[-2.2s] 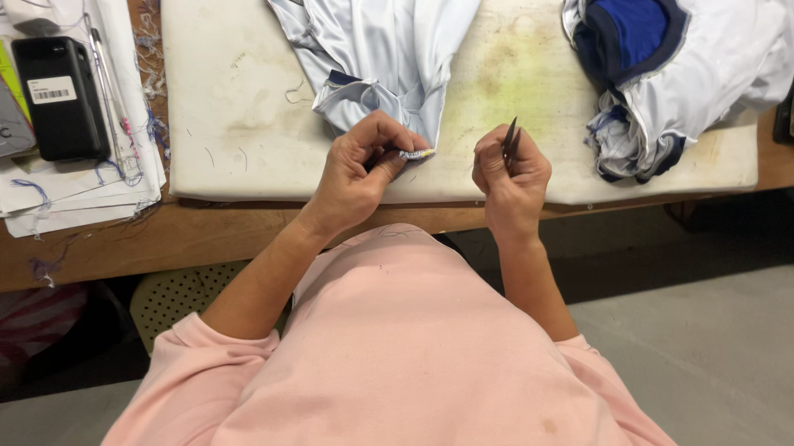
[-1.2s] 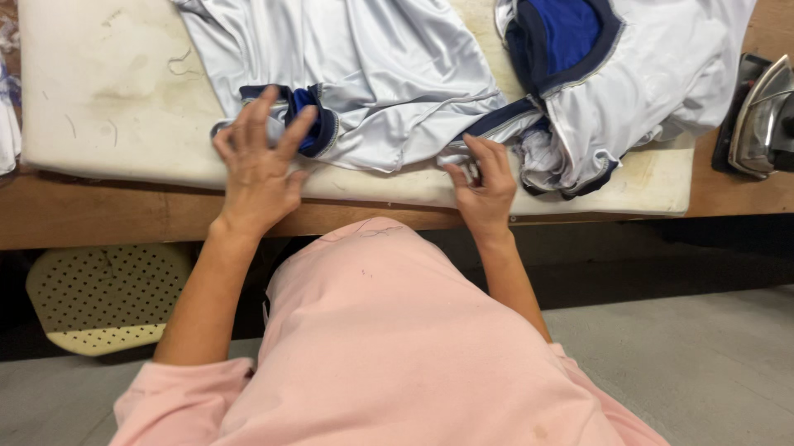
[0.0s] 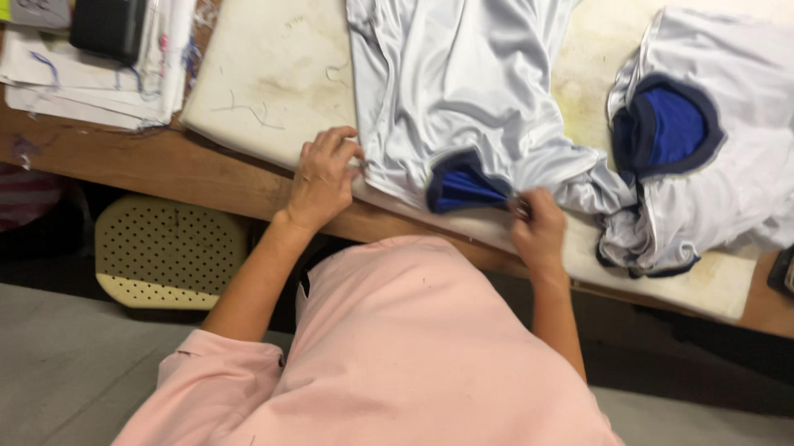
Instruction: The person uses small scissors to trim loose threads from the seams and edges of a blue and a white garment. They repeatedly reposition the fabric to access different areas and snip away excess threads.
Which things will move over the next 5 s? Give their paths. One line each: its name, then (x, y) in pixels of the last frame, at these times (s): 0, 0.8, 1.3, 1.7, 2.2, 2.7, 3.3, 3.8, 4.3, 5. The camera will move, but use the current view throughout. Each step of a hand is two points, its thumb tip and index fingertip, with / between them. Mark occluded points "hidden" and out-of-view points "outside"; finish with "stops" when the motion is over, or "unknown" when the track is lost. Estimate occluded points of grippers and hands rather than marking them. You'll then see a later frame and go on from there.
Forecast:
small thread snips: (522, 208) (579, 230) (574, 162) (513, 202) (503, 184) (505, 189) (589, 137) (543, 168) (506, 194) (508, 189)
white jersey with blue trim: (453, 87) (487, 115) (473, 94) (481, 92) (492, 94) (489, 96) (500, 94) (500, 95) (505, 99) (499, 95)
left hand: (355, 173)/(360, 156) (349, 113)/(383, 95) (307, 42)/(308, 43) (432, 157)/(462, 148) (461, 190)/(462, 188) (469, 201)/(462, 185) (466, 199)/(482, 198) (466, 191)/(492, 170) (470, 197)/(501, 175) (449, 200)/(476, 163)
right hand: (521, 205)/(523, 201) (553, 224)/(565, 218) (548, 165)/(551, 159) (479, 197)/(491, 176) (476, 195)/(480, 175) (485, 175)/(487, 171) (560, 146)/(549, 154) (605, 126)/(578, 127) (495, 195)/(498, 199) (470, 201)/(479, 181)

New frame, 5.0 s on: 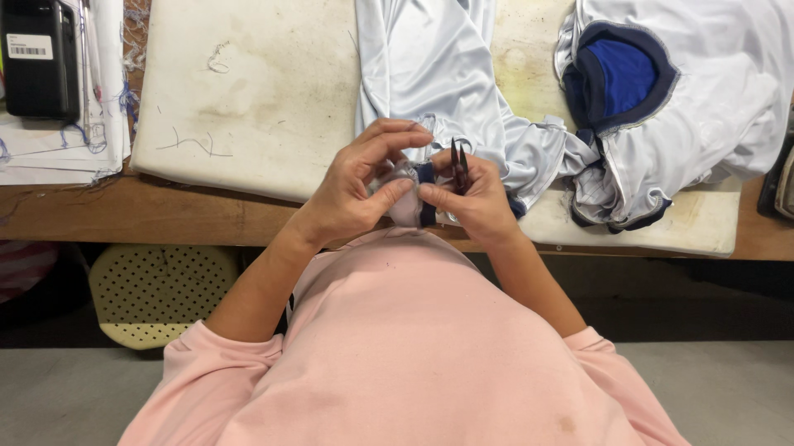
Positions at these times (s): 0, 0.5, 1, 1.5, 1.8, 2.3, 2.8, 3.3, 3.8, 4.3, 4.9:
small thread snips: (459, 168) (456, 173) (457, 186) (443, 184) (435, 184) (441, 175) (461, 133) (430, 183) (429, 178) (432, 179) (469, 132)
left hand: (398, 188)/(417, 148) (366, 196)/(346, 128) (392, 188)/(397, 184) (395, 179)/(400, 163) (399, 184)/(407, 172) (407, 190)/(411, 171) (391, 181)/(397, 168) (398, 185)/(404, 172) (396, 182)/(404, 173) (400, 183)/(406, 170) (398, 181)/(405, 166)
right hand: (424, 186)/(430, 165) (411, 196)/(418, 176) (420, 186)/(426, 178) (466, 171)/(454, 176) (424, 186)/(434, 186) (432, 180)/(432, 180) (437, 148)/(430, 148) (432, 182)/(432, 199) (429, 177)/(433, 190) (432, 178)/(436, 192) (442, 141)/(437, 147)

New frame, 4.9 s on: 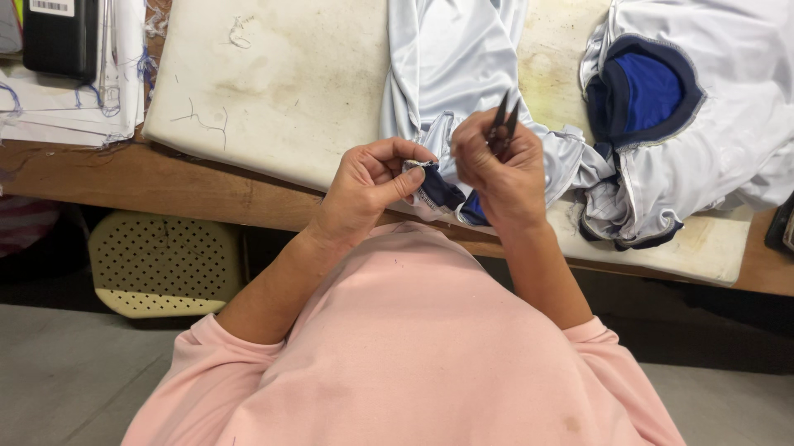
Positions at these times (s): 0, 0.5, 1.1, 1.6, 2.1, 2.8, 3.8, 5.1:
small thread snips: (501, 130) (478, 183) (473, 150) (455, 183) (452, 181) (493, 150) (445, 178) (526, 203)
white jersey with blue trim: (454, 72) (455, 74) (458, 75) (458, 76) (459, 75) (457, 76) (458, 75) (427, 103)
left hand: (424, 175)/(432, 161) (421, 174)/(432, 168) (419, 188)/(440, 181) (418, 187)/(441, 165) (419, 187)/(439, 165) (419, 189)/(443, 183) (416, 186)/(437, 164) (346, 164)/(320, 148)
right hand: (472, 138)/(466, 144) (431, 189)/(436, 179) (440, 162)/(446, 157) (466, 173)/(457, 200) (465, 173)/(456, 199) (469, 146)/(469, 153) (452, 178)/(446, 199) (525, 201)/(534, 182)

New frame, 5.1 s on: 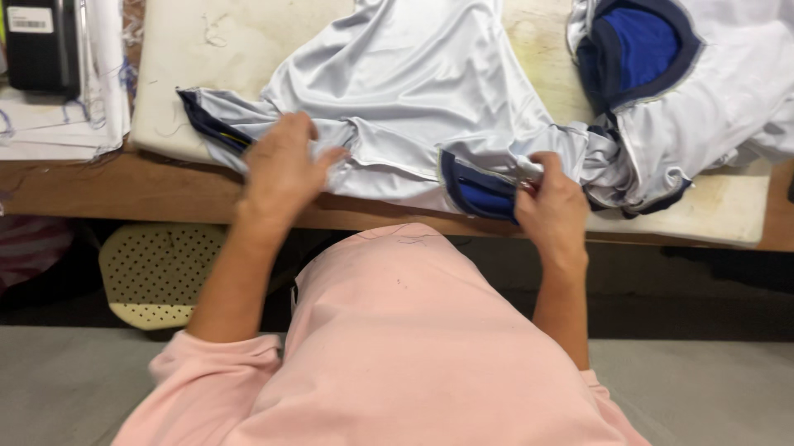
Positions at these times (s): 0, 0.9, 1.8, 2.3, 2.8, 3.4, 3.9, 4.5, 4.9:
small thread snips: (527, 185) (585, 182) (568, 187) (591, 89) (562, 131) (534, 170) (506, 177) (484, 170) (492, 192)
white jersey with blue trim: (416, 87) (399, 88) (412, 91) (452, 99) outside (403, 53) (394, 69) (395, 80) (390, 71)
left hand: (336, 158)/(308, 143) (301, 183)/(311, 154) (439, 207)/(463, 153) (383, 33)/outside outside (335, 182)/(337, 158) (456, 174)/(461, 166) (415, 211)/(444, 212) (405, 199)/(430, 170)
right hand: (526, 183)/(534, 161) (574, 167)/(578, 161) (554, 178)/(557, 189) (572, 78)/(580, 73) outside (517, 170)/(518, 166) (483, 174)/(484, 160) (460, 179)/(460, 178) (464, 174)/(462, 165)

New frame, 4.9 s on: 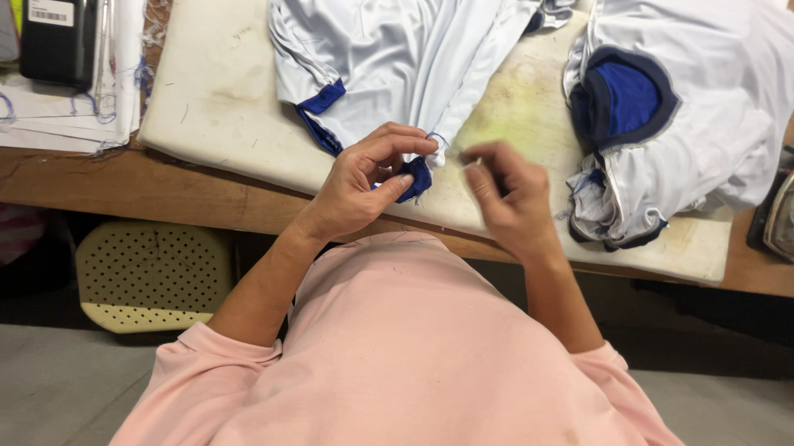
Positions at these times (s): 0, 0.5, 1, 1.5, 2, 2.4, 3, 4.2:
small thread snips: (493, 176) (473, 182) (469, 170) (473, 147) (472, 149) (440, 187) stops
left hand: (409, 180)/(435, 151) (416, 188)/(443, 157) (422, 181)/(438, 135) (435, 185)/(425, 153) (413, 140)/(415, 152) (411, 143)/(415, 153) (416, 152)/(419, 158) (411, 153)/(413, 157)
right hand: (468, 157)/(465, 150) (447, 170)/(451, 177) (451, 173)/(450, 154) (460, 156)/(453, 164) (459, 152)/(455, 149) (457, 167)/(432, 202) (459, 161)/(435, 198) (454, 158)/(433, 196)

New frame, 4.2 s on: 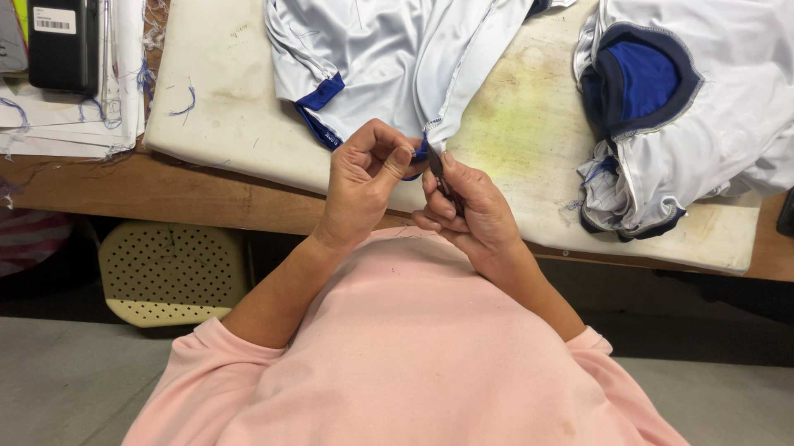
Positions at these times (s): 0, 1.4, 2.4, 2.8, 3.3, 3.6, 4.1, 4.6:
small thread snips: (443, 178) (450, 182) (463, 140) (445, 158) (425, 148) (435, 141) (447, 160) (464, 164)
white jersey with blue trim: (397, 56) (397, 53) (428, 34) (435, 40) (432, 47) stops
left hand: (410, 145)/(413, 150) (418, 159)/(418, 161) (354, 74)/(348, 58) (378, 155)/(399, 140) (383, 156)/(381, 133) (393, 154)/(378, 134) (406, 171)/(420, 142) (409, 177)/(425, 146)
right hand: (455, 150)/(434, 189) (463, 156)/(439, 192) (455, 154)/(466, 133) (421, 170)/(429, 143) (397, 145)/(406, 144) (419, 142)/(414, 141) (443, 162)/(451, 169) (447, 163)/(452, 174)

